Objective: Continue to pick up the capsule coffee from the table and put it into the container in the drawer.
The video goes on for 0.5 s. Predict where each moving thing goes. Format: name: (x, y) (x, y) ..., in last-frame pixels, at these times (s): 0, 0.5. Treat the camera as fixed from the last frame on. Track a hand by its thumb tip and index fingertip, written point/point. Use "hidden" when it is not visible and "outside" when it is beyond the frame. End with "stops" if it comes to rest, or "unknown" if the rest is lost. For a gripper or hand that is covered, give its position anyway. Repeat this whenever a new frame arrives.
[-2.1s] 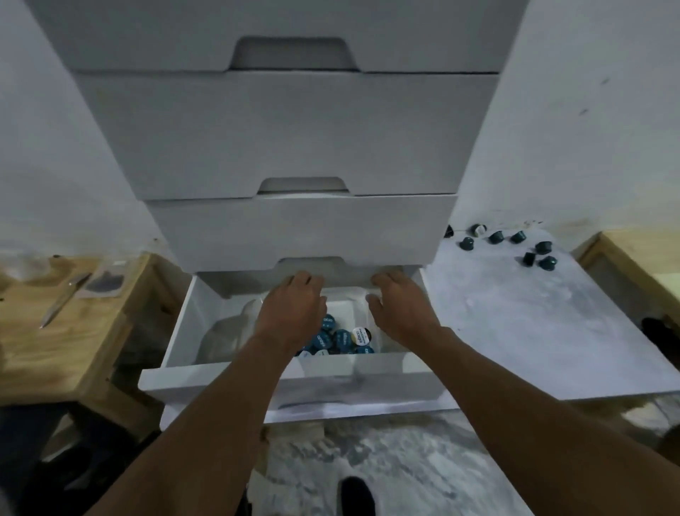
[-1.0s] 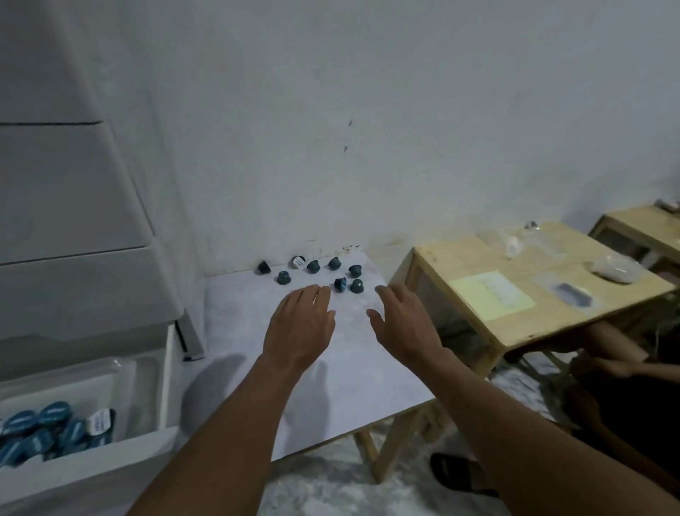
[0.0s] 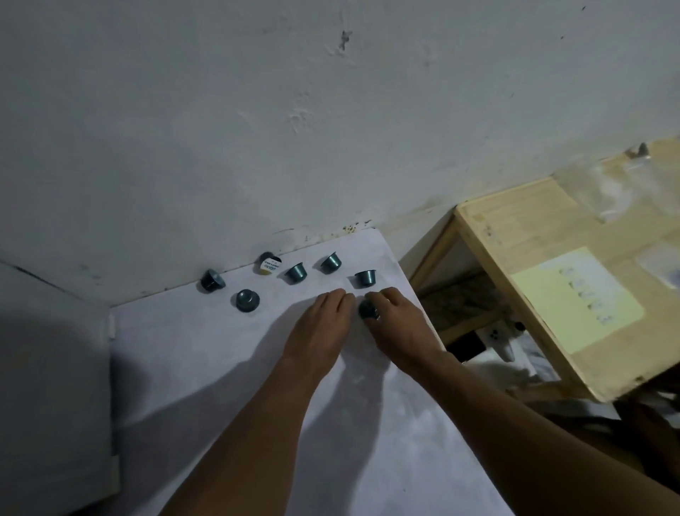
left hand: (337, 341)/(347, 310) (338, 326)/(342, 296)

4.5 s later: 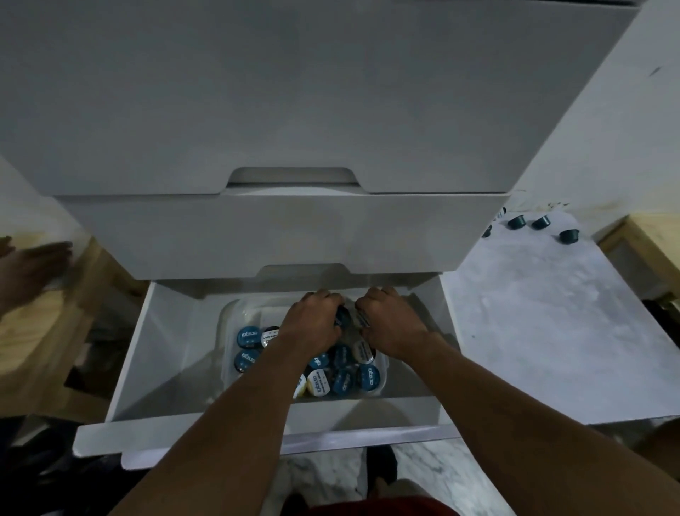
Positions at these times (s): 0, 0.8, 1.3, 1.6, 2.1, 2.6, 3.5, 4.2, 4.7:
left hand: (335, 325)/(341, 299) (328, 320)/(339, 306) (328, 324)/(339, 312) (328, 324)/(339, 313) (336, 310)/(340, 295) (447, 315)/(445, 297) (595, 281)/(597, 254) (501, 221)/(492, 204) (480, 209)/(472, 199)
right hand: (368, 324)/(364, 312) (370, 317)/(362, 310) (363, 319)/(368, 311) (364, 320)/(366, 314) (366, 318)/(365, 302) (481, 312)/(487, 310) (663, 280)/(662, 267) (527, 226)/(525, 212) (498, 220)/(492, 216)

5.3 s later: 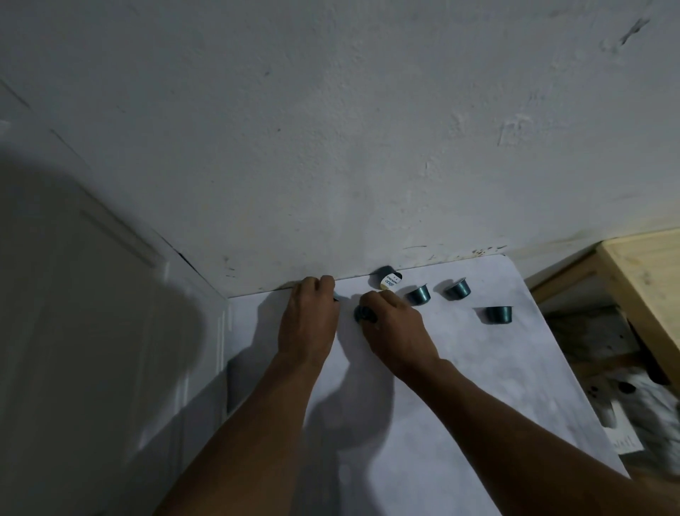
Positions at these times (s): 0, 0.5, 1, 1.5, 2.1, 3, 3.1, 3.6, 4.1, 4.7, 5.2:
teal coffee capsule: (334, 297) (360, 312) (436, 418) outside hidden outside outside outside outside outside outside
teal coffee capsule: (364, 314) (406, 333) (515, 433) outside hidden outside outside outside outside outside outside
left hand: (333, 300)/(329, 289) (368, 331)/(351, 295) (472, 477)/(434, 413) outside unknown
right hand: (364, 310)/(360, 305) (406, 347)/(404, 332) (524, 472)/(508, 427) outside unknown

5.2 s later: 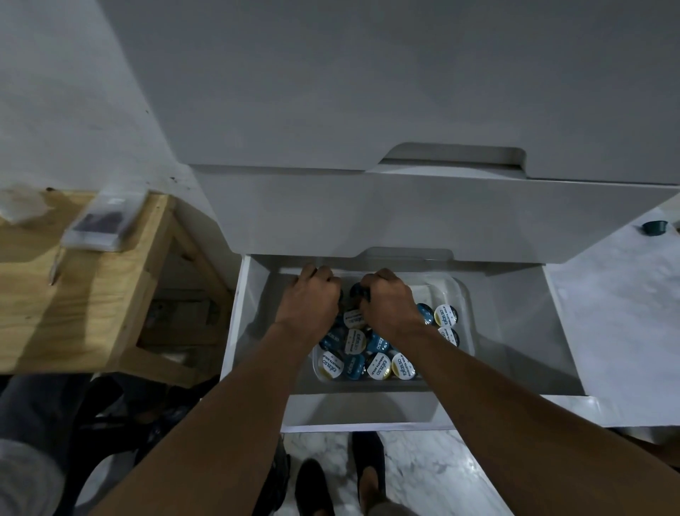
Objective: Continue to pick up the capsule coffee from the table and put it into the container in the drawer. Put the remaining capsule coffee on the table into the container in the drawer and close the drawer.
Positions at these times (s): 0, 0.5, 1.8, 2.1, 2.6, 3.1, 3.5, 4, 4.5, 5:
left hand: (333, 299)/(333, 285) (328, 297)/(331, 286) (394, 289)/(389, 268) (524, 310)/(512, 295) outside outside outside (624, 207)/(629, 196) (584, 208)/(600, 192) (562, 221)/(577, 198)
right hand: (365, 297)/(362, 284) (366, 293)/(359, 285) (458, 295)/(465, 277) (607, 319)/(616, 295) outside outside outside (675, 205)/(669, 195) (615, 204)/(608, 197) (601, 201)/(596, 199)

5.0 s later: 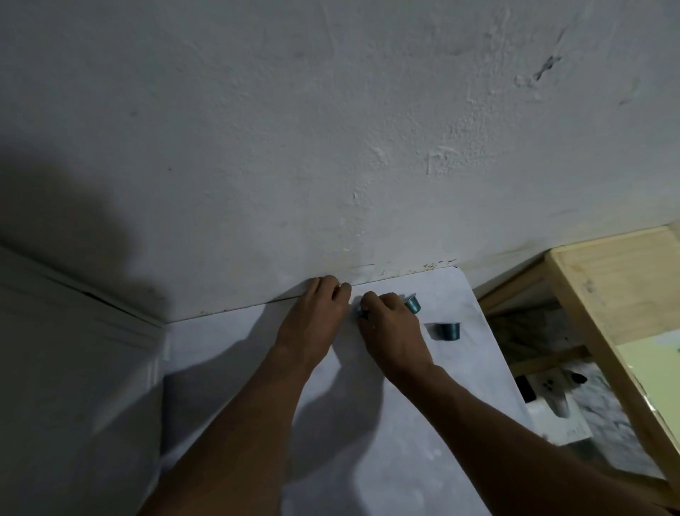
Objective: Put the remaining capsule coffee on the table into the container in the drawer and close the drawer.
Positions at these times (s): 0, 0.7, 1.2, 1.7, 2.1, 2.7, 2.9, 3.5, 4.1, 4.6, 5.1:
white-lidded coffee capsule: (337, 315) (326, 351) (326, 493) outside outside outside outside outside outside outside outside
teal coffee capsule: (363, 311) (383, 337) (433, 500) outside outside outside outside outside outside outside outside
left hand: (322, 341)/(338, 301) (336, 382)/(330, 340) outside/(331, 502) outside unknown
right hand: (359, 311)/(359, 304) (388, 364)/(384, 322) outside/(440, 492) outside unknown

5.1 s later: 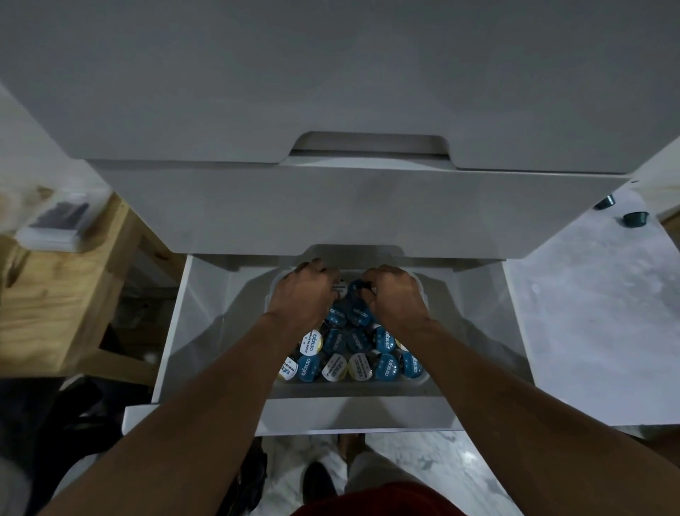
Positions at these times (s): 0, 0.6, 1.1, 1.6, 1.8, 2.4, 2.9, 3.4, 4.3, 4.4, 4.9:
teal coffee capsule: (605, 202) (605, 202) (605, 202) (605, 202) (605, 202) (605, 202) (609, 199) (625, 210) (671, 241) (666, 248) (543, 331)
teal coffee capsule: (634, 219) (634, 219) (634, 219) (634, 219) (634, 219) (634, 219) (631, 221) (626, 225) outside outside (613, 328)
left hand: (335, 288)/(335, 276) (329, 288)/(332, 274) (445, 304)/(439, 285) (650, 288)/(657, 269) outside (657, 235)/(660, 222) (600, 223)/(617, 206) (605, 207)/(611, 201) outside outside (592, 366)/(578, 312)
right hand: (364, 285)/(362, 276) (363, 285)/(369, 275) (492, 294)/(498, 281) outside outside outside (643, 212)/(637, 204) (643, 211)/(629, 208) outside outside (635, 361)/(636, 308)

